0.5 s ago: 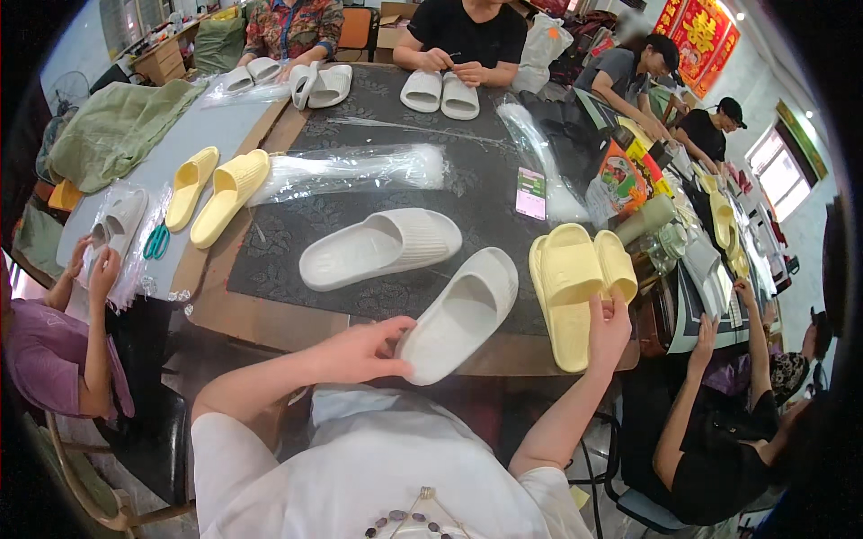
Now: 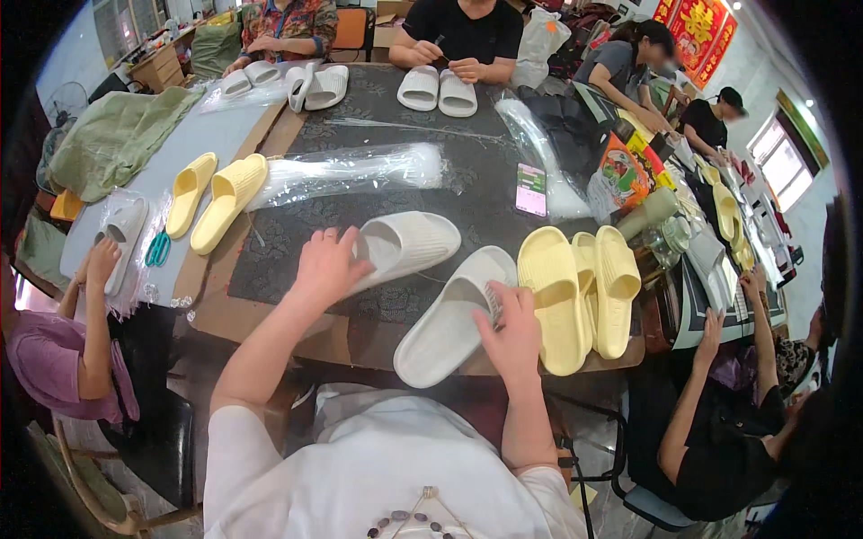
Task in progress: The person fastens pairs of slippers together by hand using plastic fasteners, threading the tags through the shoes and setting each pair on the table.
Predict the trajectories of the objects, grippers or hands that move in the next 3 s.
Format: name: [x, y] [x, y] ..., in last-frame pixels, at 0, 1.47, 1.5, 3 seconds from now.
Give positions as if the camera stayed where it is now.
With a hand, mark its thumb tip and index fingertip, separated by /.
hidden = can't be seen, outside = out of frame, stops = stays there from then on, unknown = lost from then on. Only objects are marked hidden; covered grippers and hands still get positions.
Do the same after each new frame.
white slipper: [454, 317] [427, 310] stops
white slipper: [384, 251] [363, 307] stops
left hand: [368, 269]/[353, 235] [399, 195]/[397, 193] [400, 196]/[399, 193] [415, 235]/[418, 229]
right hand: [484, 312]/[493, 290] [421, 236]/[430, 229] [419, 237]/[427, 230] [428, 235]/[434, 233]

